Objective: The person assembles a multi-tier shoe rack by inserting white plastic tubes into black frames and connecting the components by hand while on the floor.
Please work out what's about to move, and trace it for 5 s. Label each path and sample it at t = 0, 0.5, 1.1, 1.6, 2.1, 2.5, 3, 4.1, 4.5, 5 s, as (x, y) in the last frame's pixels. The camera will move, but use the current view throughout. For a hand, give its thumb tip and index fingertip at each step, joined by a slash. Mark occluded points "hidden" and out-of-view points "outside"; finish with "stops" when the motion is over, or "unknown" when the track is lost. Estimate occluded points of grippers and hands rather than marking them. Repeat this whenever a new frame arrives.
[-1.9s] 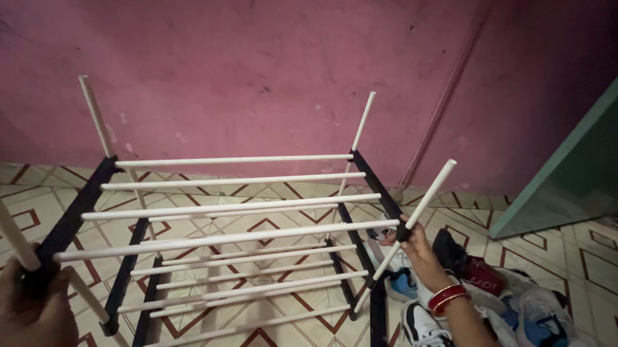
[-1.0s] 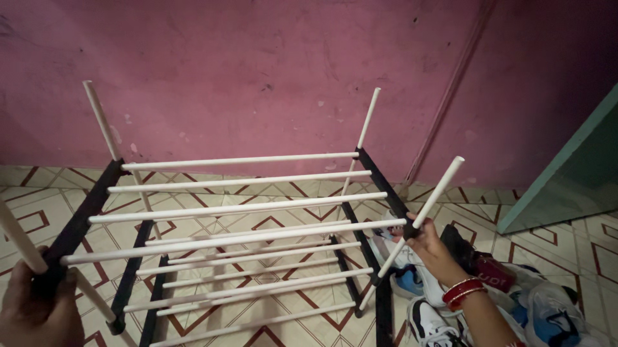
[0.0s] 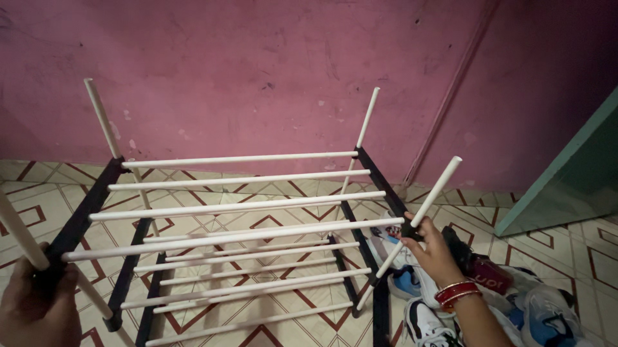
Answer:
black and white shoe rack: (244, 234) (245, 233) (243, 232) (246, 234) (244, 234) (247, 234) (255, 236) (255, 272) (257, 271) (253, 275)
left hand: (68, 272)/(44, 251) (72, 264)/(48, 248) (61, 269)/(37, 246) (70, 273)/(44, 249) (66, 273)/(41, 251) (69, 276)/(45, 255) (87, 265)/(60, 245) outside/(216, 324) outside/(196, 335) outside/(238, 326)
right hand: (403, 240)/(405, 214) (398, 242)/(408, 215) (396, 242)/(407, 214) (402, 242)/(405, 213) (409, 244)/(408, 212) (413, 254)/(402, 217) (419, 236)/(427, 226) (231, 330)/(214, 301) outside/(214, 325) outside/(212, 310)

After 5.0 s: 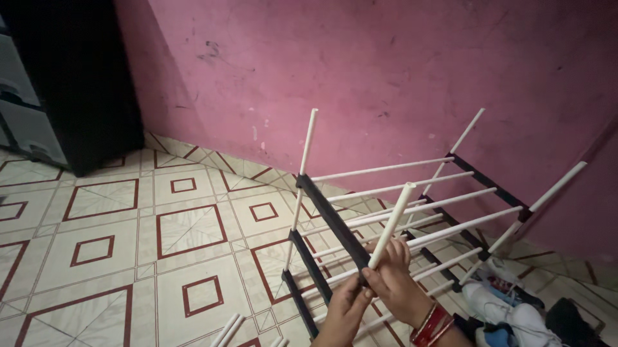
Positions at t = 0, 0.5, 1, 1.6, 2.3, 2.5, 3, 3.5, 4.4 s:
black and white shoe rack: (401, 233) (401, 233) (399, 232) (403, 233) (417, 237) (420, 238) (382, 239) (356, 242) (379, 229)
left hand: (371, 292)/(374, 274) (373, 290)/(377, 281) (373, 287)/(378, 280) (363, 283)/(364, 283) (379, 234)/(385, 211) (365, 241)/(363, 216) (290, 242)/(261, 229) (284, 249)/(278, 260) (400, 335)/(385, 288)
right hand: (368, 269)/(369, 246) (369, 272)/(371, 251) (369, 275)/(369, 256) (370, 279)/(372, 258) (359, 293)/(374, 266) (360, 290)/(375, 262) (366, 318)/(370, 281) (411, 311)/(406, 278) (464, 278)/(453, 268)

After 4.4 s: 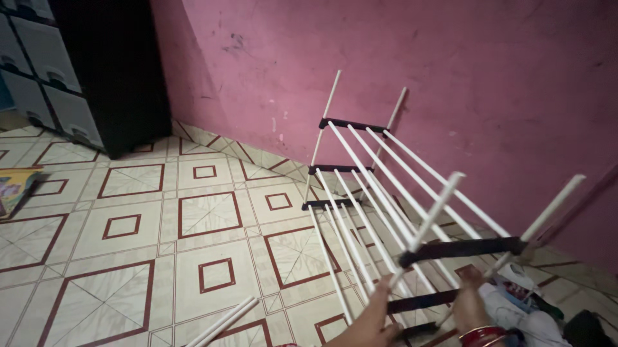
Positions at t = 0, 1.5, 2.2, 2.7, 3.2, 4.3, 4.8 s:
black and white shoe rack: (386, 222) (340, 229) (392, 221) (408, 225) (403, 217) stops
left hand: (398, 323)/(387, 277) (409, 309)/(401, 301) (306, 213)/(293, 199) (322, 221)/(321, 206) (310, 213)/(317, 210) stops
right hand: (471, 275)/(461, 265) (476, 276)/(472, 262) (519, 243)/(527, 235) (484, 220)/(506, 199) (294, 209)/(310, 174) (303, 201)/(300, 183) (303, 200)/(300, 181)

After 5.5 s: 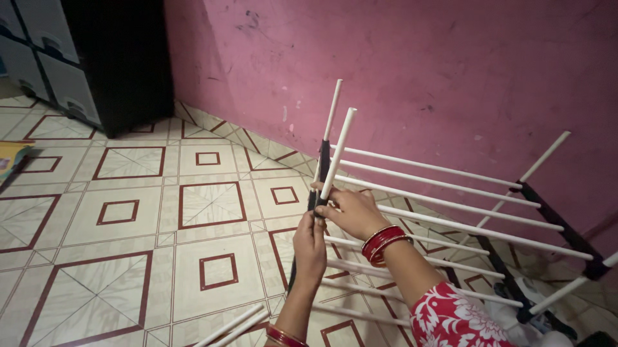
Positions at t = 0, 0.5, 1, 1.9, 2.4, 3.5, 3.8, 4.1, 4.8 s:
black and white shoe rack: (427, 234) (426, 235) (426, 245) (432, 248) (428, 237) (413, 230) (417, 239) (418, 232) (404, 229)
left hand: (318, 218)/(323, 214) (316, 220)/(321, 215) (292, 219)/(293, 209) (423, 136)/(430, 83) (381, 218)/(382, 188) (287, 194)/(294, 215) (285, 209)/(290, 227) (311, 219)/(315, 224) (296, 207)/(297, 200)
right hand: (318, 210)/(312, 185) (316, 218)/(310, 190) (315, 227)/(323, 201) (500, 245)/(487, 238) (492, 240)/(483, 237) (486, 236)/(480, 236) (486, 245)/(481, 240) (491, 236)/(485, 229) outside

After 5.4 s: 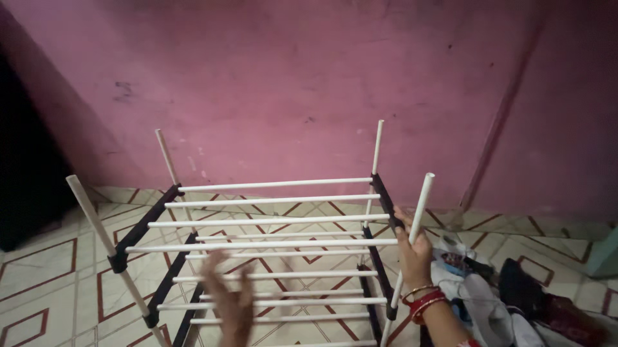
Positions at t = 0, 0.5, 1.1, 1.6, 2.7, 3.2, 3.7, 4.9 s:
black and white shoe rack: (275, 265) (272, 277) (280, 267) (272, 260) (259, 276) (262, 269) (303, 250) (279, 255)
left hand: (246, 269)/(225, 254) (391, 157)/(382, 126) (413, 205)/(414, 203) (418, 215)/(422, 239) (187, 336)/(148, 333) (178, 339)/(141, 315) (157, 313)/(132, 300) (207, 318)/(173, 310)
right hand: (399, 228)/(395, 215) (384, 293)/(379, 291) (405, 278)/(392, 277) (404, 276)/(396, 272) (390, 299)/(391, 294) (378, 310)/(390, 296) (365, 331)/(384, 316) (370, 311)/(420, 307)

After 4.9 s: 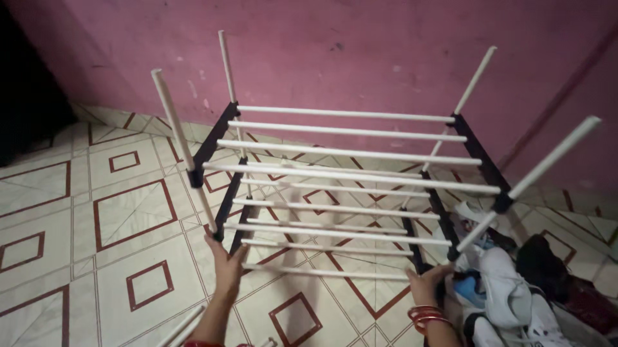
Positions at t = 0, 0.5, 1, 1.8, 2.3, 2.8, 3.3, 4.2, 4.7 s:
black and white shoe rack: (338, 188) (325, 176) (330, 183) stops
black plastic side frame: hidden (433, 285) (400, 288) (343, 309) (330, 301) (334, 301) (327, 302) stops
black plastic side frame: hidden (435, 283) (400, 288) (351, 306) (390, 287) (382, 277) (398, 317) (387, 324) (360, 319)
white plastic tube: (181, 328) (181, 328) (181, 328) (181, 328) (181, 328) (181, 328) (181, 328) outside outside
left hand: (244, 245)/(207, 234) (254, 248)/(235, 224) (266, 254)/(252, 231) (318, 310)/(307, 285) (293, 294)/(289, 288) (292, 286)/(277, 270) (276, 285)/(270, 261) (213, 321)/(212, 322) (328, 319)/(342, 289)
right hand: (410, 257)/(468, 258) (423, 303)/(439, 286) (408, 316)/(422, 293) (376, 336)/(366, 305) (400, 305)/(404, 297) (392, 298)/(394, 282) (404, 316)/(397, 306) (397, 332)/(400, 314) (357, 307)/(349, 293)

